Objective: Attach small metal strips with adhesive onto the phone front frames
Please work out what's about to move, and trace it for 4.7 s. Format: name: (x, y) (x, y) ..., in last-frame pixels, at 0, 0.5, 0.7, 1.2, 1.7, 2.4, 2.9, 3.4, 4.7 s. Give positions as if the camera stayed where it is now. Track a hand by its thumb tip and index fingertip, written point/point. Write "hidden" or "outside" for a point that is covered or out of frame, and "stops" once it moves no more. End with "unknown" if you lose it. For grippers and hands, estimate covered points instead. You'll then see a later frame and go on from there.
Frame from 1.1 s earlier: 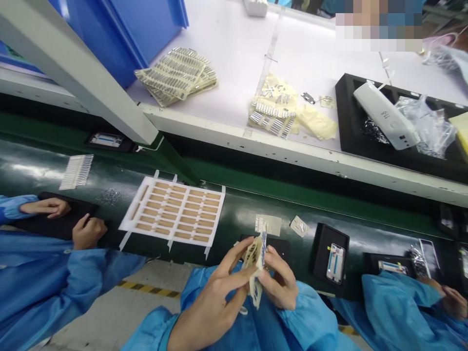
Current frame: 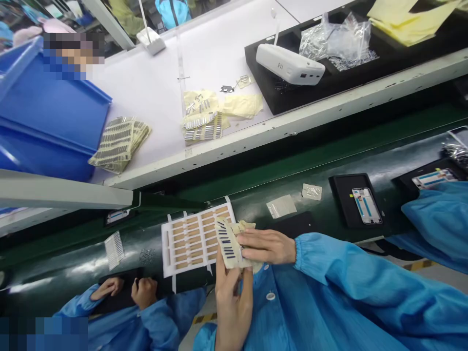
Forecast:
small yellow sheet of silver strips: (228, 244) (234, 238) (239, 232) (177, 88) (179, 127) stops
stack of yellow sheets with dark strips: (247, 239) (249, 243) (252, 242) (240, 251) (229, 251) (243, 248) (245, 248) (254, 251) (261, 249)
left hand: (247, 265)/(246, 248) (246, 264)/(245, 242) (249, 261)/(243, 235) (230, 263)/(219, 239) (200, 281)/(162, 269) (219, 273)/(191, 252) (254, 270)/(243, 250) (230, 266)/(238, 236) (251, 267)/(246, 241)
right hand: (251, 258)/(241, 254) (255, 258)/(245, 249) (252, 265)/(243, 239) (217, 82)/(181, 68) (184, 95)/(183, 117) (255, 246)/(257, 207) (253, 248)/(249, 221) (260, 230)/(246, 231) (262, 226)/(256, 227)

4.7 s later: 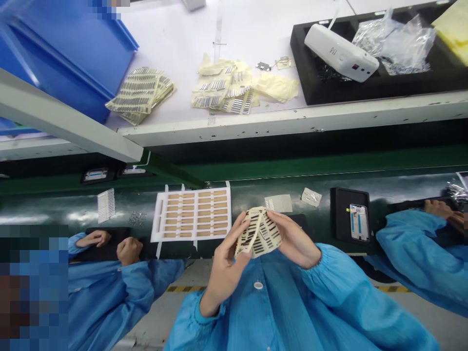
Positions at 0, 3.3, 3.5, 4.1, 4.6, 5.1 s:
stack of yellow sheets with dark strips: (258, 233) (192, 47) stops
small square piece of strip sheet: (283, 62) (276, 37) (268, 32) (243, 210) (242, 205) (242, 205)
blank yellow backing sheet: (277, 88) (277, 88) (277, 88) (277, 88) (272, 88) (287, 65)
right hand: (266, 211)/(259, 211) (275, 40)/(269, 38) (269, 25)/(263, 17) (246, 212)/(239, 205) (270, 106)/(263, 98) (292, 52)/(289, 69)

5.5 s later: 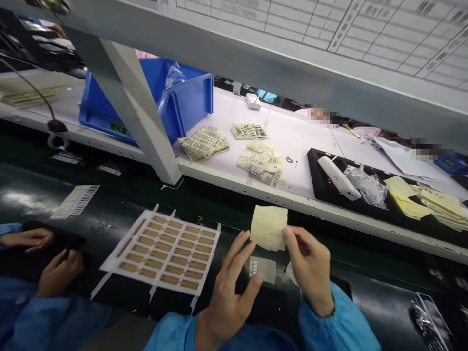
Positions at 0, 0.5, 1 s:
blank yellow backing sheet: (268, 227) (242, 247) (240, 264)
left hand: (257, 277)/(253, 245) (240, 261)/(236, 236) (243, 280)/(239, 274)
right hand: (283, 233)/(276, 231) (251, 281)/(244, 259) (253, 294)/(244, 288)

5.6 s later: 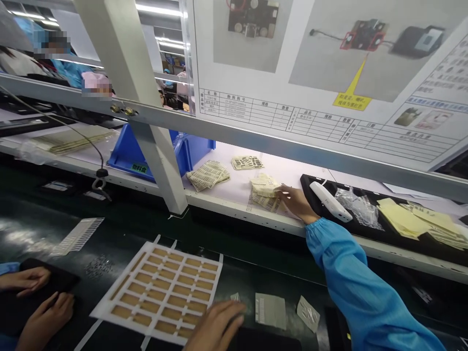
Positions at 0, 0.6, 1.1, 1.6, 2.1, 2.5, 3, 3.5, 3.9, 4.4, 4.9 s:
bunch of yellow sheets with silver strips: (265, 190) (270, 189) (269, 186) (283, 179) (269, 195) (269, 200) (272, 195) (287, 183) (292, 180) (289, 182) (289, 184)
yellow sheet with a few silver strips: hidden hidden hidden hidden hidden hidden hidden (267, 200) (263, 212) stops
right hand: (277, 192)/(274, 192) (283, 187)/(278, 187) (281, 190)/(276, 189) (292, 180)/(289, 182) (279, 208)/(274, 205) (279, 215)/(272, 207) (280, 203)/(279, 199) (296, 185)/(293, 186) (304, 184)/(300, 187) (300, 186)/(300, 193) (301, 186)/(299, 189)

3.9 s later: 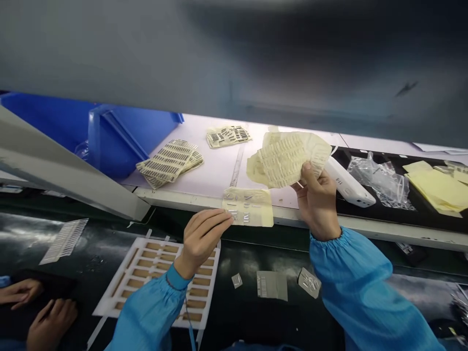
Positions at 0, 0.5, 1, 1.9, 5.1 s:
bunch of yellow sheets with silver strips: (287, 159) (283, 162) (283, 164) (244, 164) (253, 170)
yellow sheet with a few silver strips: (248, 208) (246, 211) (248, 211) (242, 186) hidden
left hand: (226, 223)/(236, 221) (222, 228)/(231, 226) (226, 226)/(233, 225) (244, 198)/(245, 188) (239, 205)/(230, 189)
right hand: (305, 163)/(298, 167) (300, 166)/(299, 176) (300, 166)/(298, 170) (259, 172)/(248, 169) unknown

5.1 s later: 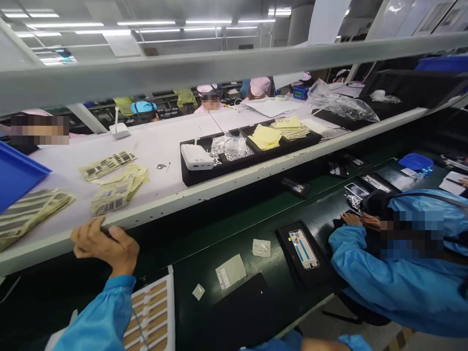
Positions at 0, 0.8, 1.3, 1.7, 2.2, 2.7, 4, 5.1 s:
phone front frame with blue tape: (303, 249) (303, 249) (308, 251) (309, 246) (256, 317) (246, 345) (242, 312) (239, 305)
shallow black tray: (302, 253) (302, 253) (302, 253) (302, 253) (302, 253) (233, 214) (201, 218) (201, 218)
left hand: (115, 224)/(102, 215) (259, 335)/(258, 315) (249, 321)/(247, 307) (279, 325)/(277, 308) (252, 330)/(245, 309) (234, 350)/(236, 327) (240, 318)/(240, 311) (236, 303)/(235, 301)

